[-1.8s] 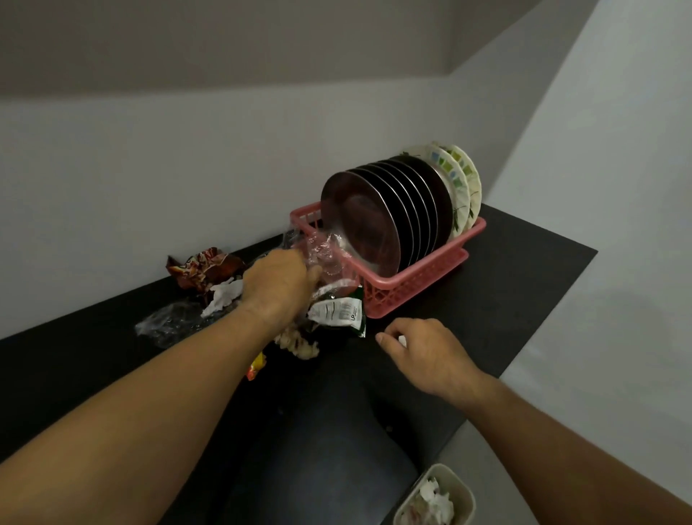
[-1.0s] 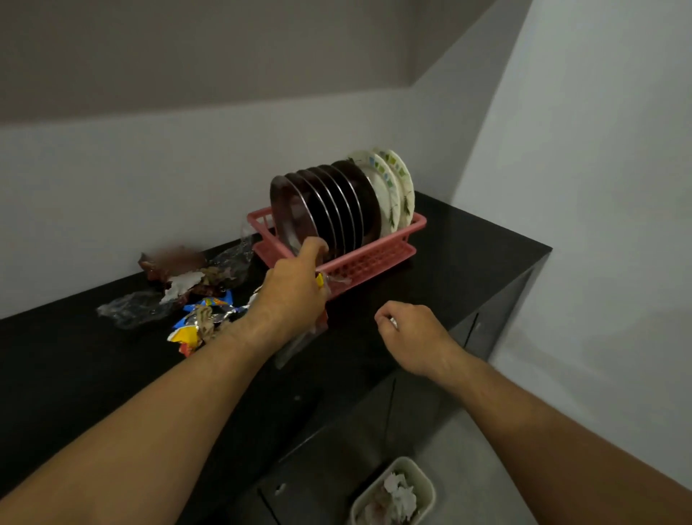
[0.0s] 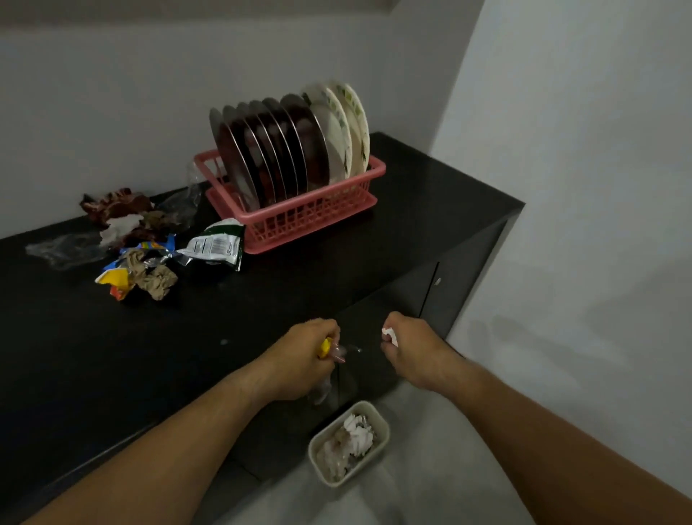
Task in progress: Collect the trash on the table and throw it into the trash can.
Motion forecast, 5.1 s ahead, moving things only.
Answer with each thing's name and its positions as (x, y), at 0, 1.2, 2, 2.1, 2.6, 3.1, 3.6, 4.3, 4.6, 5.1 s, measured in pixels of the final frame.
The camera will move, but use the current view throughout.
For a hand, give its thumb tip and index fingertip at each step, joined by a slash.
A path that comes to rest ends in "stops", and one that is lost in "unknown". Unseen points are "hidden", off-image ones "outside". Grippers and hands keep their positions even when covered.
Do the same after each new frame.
clear wrapper with red and yellow print: (331, 353) (349, 458) (341, 466) (343, 466) (336, 467) stops
crumpled white tissue: (389, 336) (357, 443) stops
left hand: (339, 357)/(341, 352) (344, 460)/(349, 449) (359, 462)/(352, 442) (355, 459)/(353, 441) (345, 455)/(349, 448) (347, 432)/(347, 434) (370, 357)/(368, 356) (262, 288)/(270, 292) (130, 258)/(144, 263) (83, 237)/(94, 236)
right hand: (380, 341)/(381, 335) (359, 458)/(352, 430) (366, 433)/(362, 425) (364, 430)/(360, 423) (360, 426)/(358, 418) (360, 413)/(359, 407) (402, 357)/(399, 350) (341, 279)/(340, 270) (215, 265)/(218, 253) (159, 258)/(178, 257)

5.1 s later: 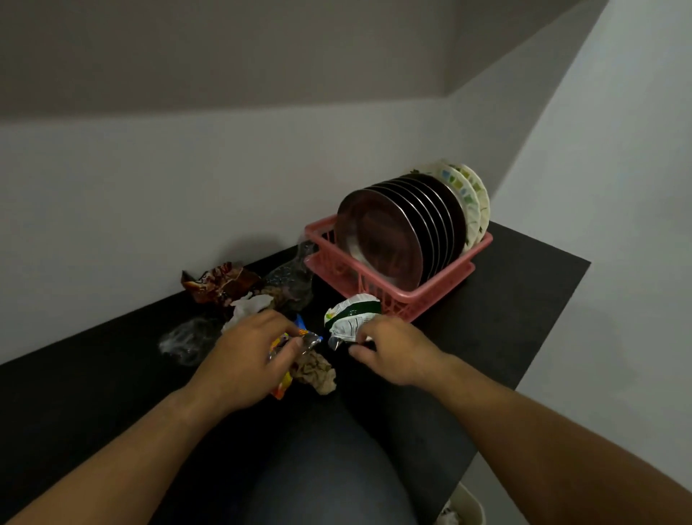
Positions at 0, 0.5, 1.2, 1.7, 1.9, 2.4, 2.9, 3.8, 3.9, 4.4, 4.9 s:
green and white wrapper: (351, 318) (344, 321) (387, 369) (399, 375) (399, 379) (383, 353) (405, 358) (608, 429) (601, 445) (533, 498) (449, 510)
crumpled brown paper: (315, 372) (316, 371) hidden hidden hidden hidden hidden hidden hidden hidden outside
small yellow and red wrapper: (282, 384) (282, 384) (282, 384) (282, 384) (282, 384) hidden hidden (542, 428) (552, 457) outside outside
left hand: (303, 338)/(302, 334) (300, 349)/(297, 345) (329, 388)/(337, 364) (343, 395)/(337, 383) (348, 388)/(332, 382) (290, 377)/(265, 365) (310, 411)/(306, 386) (572, 424)/(555, 428) (579, 458)/(563, 456) outside/(490, 523) outside
right hand: (349, 350)/(357, 345) (335, 342)/(340, 319) (382, 382)/(393, 380) (390, 385)/(402, 361) (398, 388)/(403, 364) (371, 367)/(383, 348) (397, 367)/(397, 358) (606, 405)/(598, 432) (596, 424)/(584, 440) (518, 490)/(518, 451) (444, 516)/(443, 500)

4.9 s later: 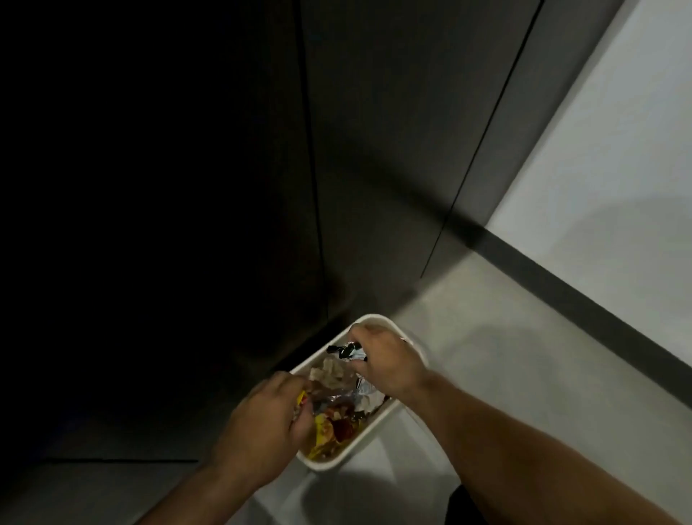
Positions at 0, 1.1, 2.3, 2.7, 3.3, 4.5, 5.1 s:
green and white wrapper: (350, 353) (351, 367) (362, 374) (387, 368) (387, 368) hidden hidden
small yellow and red wrapper: (299, 405) hidden (321, 451) (321, 451) (321, 451) hidden hidden
left hand: (314, 399)/(317, 379) (350, 410)/(335, 371) (330, 402)/(332, 403) (347, 322)/(335, 324) unknown
right hand: (345, 363)/(348, 340) (368, 354)/(365, 358) (366, 355)/(357, 345) (376, 297)/(370, 278) unknown

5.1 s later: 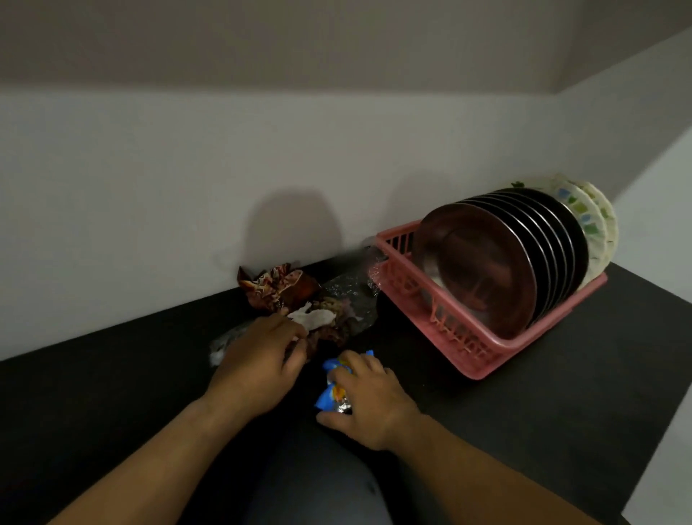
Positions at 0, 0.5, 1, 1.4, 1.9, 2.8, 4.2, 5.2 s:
blue snack wrapper: (338, 388) (375, 366) (382, 359) (408, 359) (416, 361) (527, 392) outside outside
crumpled white tissue: (311, 317) (325, 321) (324, 303) (338, 286) (336, 317) (434, 355) outside outside
crumpled brown paper scrap: (335, 311) (335, 311) (335, 311) (335, 311) (348, 323) hidden hidden hidden
left hand: (303, 343)/(306, 341) (328, 318)/(312, 320) (326, 295)/(318, 310) (356, 278)/(341, 295) (361, 320)/(346, 304) (444, 342)/(431, 368) outside outside
right hand: (318, 421)/(327, 378) (375, 381)/(378, 364) (365, 366)/(377, 365) (397, 359)/(410, 367) (406, 364)/(418, 369) (511, 389)/(505, 407) outside outside

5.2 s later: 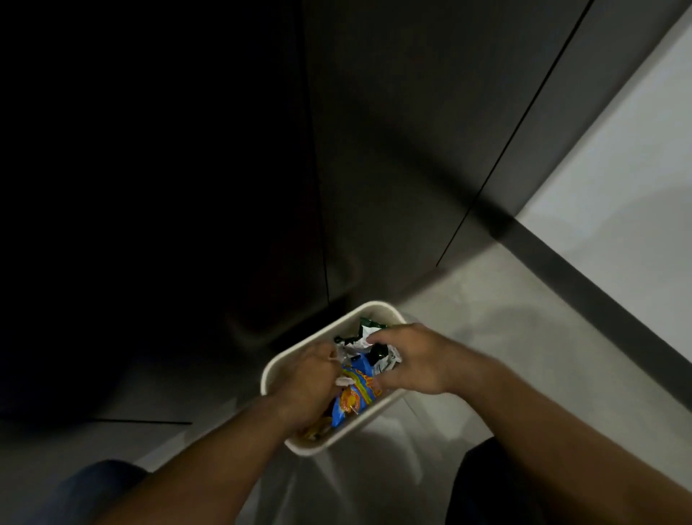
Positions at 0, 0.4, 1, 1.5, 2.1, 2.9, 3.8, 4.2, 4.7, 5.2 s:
crumpled white tissue: (341, 381) (336, 391) (320, 425) (320, 425) hidden hidden hidden hidden hidden hidden
crumpled brown paper scrap: hidden (308, 372) (262, 406) (262, 406) hidden hidden hidden hidden hidden hidden
left hand: (342, 381)/(341, 366) (338, 386)/(338, 378) (339, 305)/(339, 311) unknown
right hand: (373, 382)/(365, 339) (376, 369)/(377, 353) (378, 290)/(380, 274) unknown

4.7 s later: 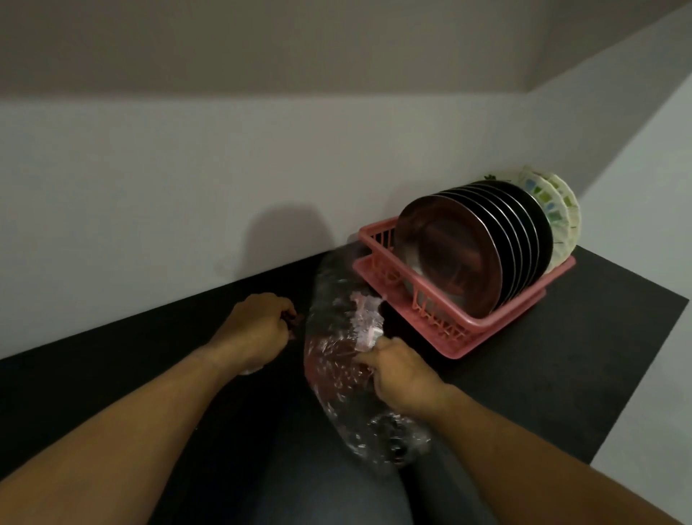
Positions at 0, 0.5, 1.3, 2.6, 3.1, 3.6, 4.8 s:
dark red snack wrapper: (290, 320) (281, 321) (302, 319) (378, 329) (404, 323) (434, 354) (519, 407)
clear plastic bag with red print: (348, 368) (366, 342) (404, 312) (458, 384) (497, 397) (501, 381) (579, 409)
small pink wrapper scrap: (367, 320) (357, 387) (333, 410) stops
left hand: (288, 325)/(303, 321) (302, 340)/(292, 317) (305, 332)/(314, 316) (404, 364)/(411, 337) (465, 380)/(442, 311) (446, 376)/(512, 369) (585, 408)/(585, 443)
right hand: (376, 369)/(351, 357) (376, 343)/(381, 342) (396, 334)/(386, 315) (491, 369)/(474, 343) (494, 415)/(490, 345) (526, 387)/(521, 381) (589, 401)/(604, 404)

